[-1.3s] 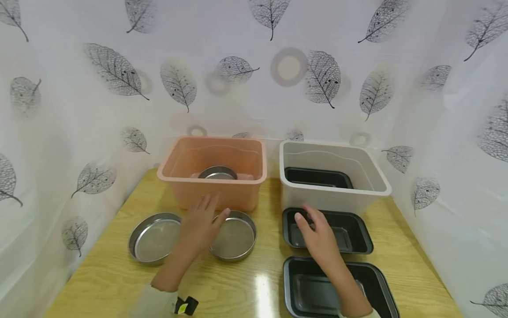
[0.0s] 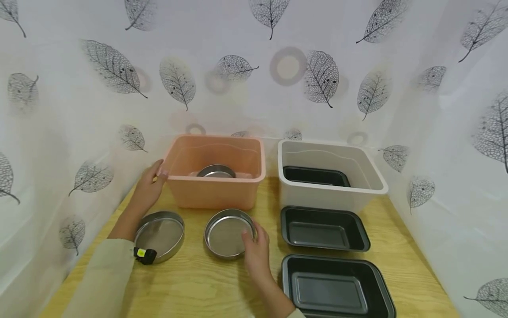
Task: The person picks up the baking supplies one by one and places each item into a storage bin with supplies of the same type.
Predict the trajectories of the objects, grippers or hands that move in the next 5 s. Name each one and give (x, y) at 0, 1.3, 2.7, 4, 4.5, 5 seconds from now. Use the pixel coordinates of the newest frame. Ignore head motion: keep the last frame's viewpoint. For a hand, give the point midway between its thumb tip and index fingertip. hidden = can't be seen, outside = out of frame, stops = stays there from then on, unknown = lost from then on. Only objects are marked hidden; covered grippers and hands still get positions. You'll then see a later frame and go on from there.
round silver cake pan: (229, 234) (228, 234) (222, 209) (223, 154) (223, 156) (219, 160)
right hand: (248, 226) (246, 231) (246, 206) (242, 145) (237, 144) (231, 146)

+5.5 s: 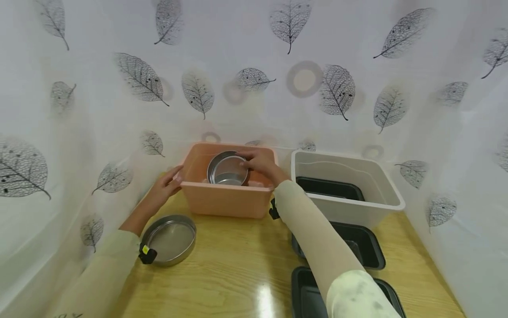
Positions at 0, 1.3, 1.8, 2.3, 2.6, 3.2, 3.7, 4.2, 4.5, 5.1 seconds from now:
right hand: (237, 159) (233, 168) (231, 161) (239, 157) (238, 161) (216, 178) (215, 196) (200, 217) (196, 224) (188, 228)

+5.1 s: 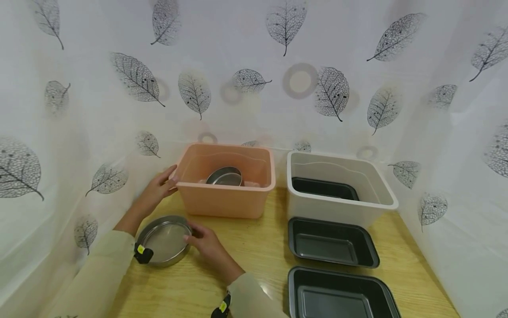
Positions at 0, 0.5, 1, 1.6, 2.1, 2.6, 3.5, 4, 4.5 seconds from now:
round silver cake pan: (165, 240) (166, 240) (172, 240) (175, 240) (186, 234) (199, 222) (220, 179) (226, 164) (227, 163)
right hand: (184, 229) (184, 232) (190, 228) (195, 228) (205, 222) (220, 211) (241, 172) (245, 157) (241, 155)

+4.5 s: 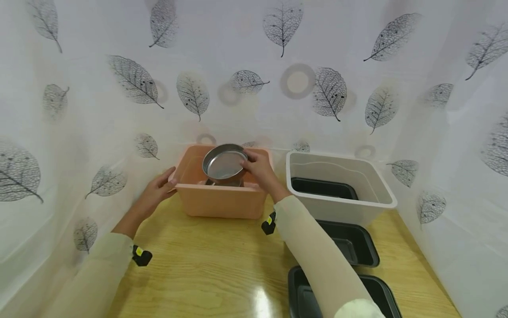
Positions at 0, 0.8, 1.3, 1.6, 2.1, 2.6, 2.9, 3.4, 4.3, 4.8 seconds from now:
round silver cake pan: (225, 163) (227, 175) (221, 177) stops
left hand: (174, 174) (174, 174) (174, 175) (174, 174) (173, 176) (169, 181) (167, 191) (198, 220) (263, 258) (284, 269)
right hand: (240, 156) (237, 164) (235, 165) (233, 162) (242, 160) (280, 160) (317, 162) (374, 176) (390, 196) (391, 198)

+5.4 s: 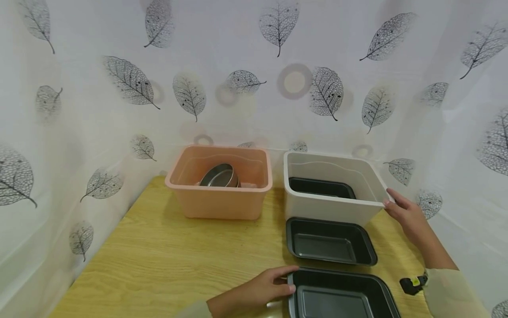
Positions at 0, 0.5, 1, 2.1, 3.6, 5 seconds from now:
black rectangular loaf pan: (341, 299) (342, 299) (342, 299) (334, 274) (325, 186) (329, 174)
left hand: (298, 279) (300, 277) (300, 279) (289, 250) (284, 173) (302, 156)

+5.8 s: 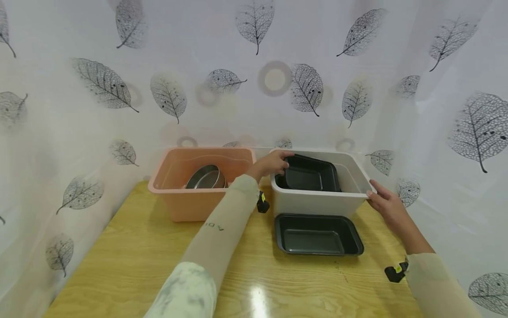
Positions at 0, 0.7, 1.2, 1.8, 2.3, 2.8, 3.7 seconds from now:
left hand: (292, 160) (291, 162) (295, 160) (299, 157) (298, 162) (294, 177) (280, 204)

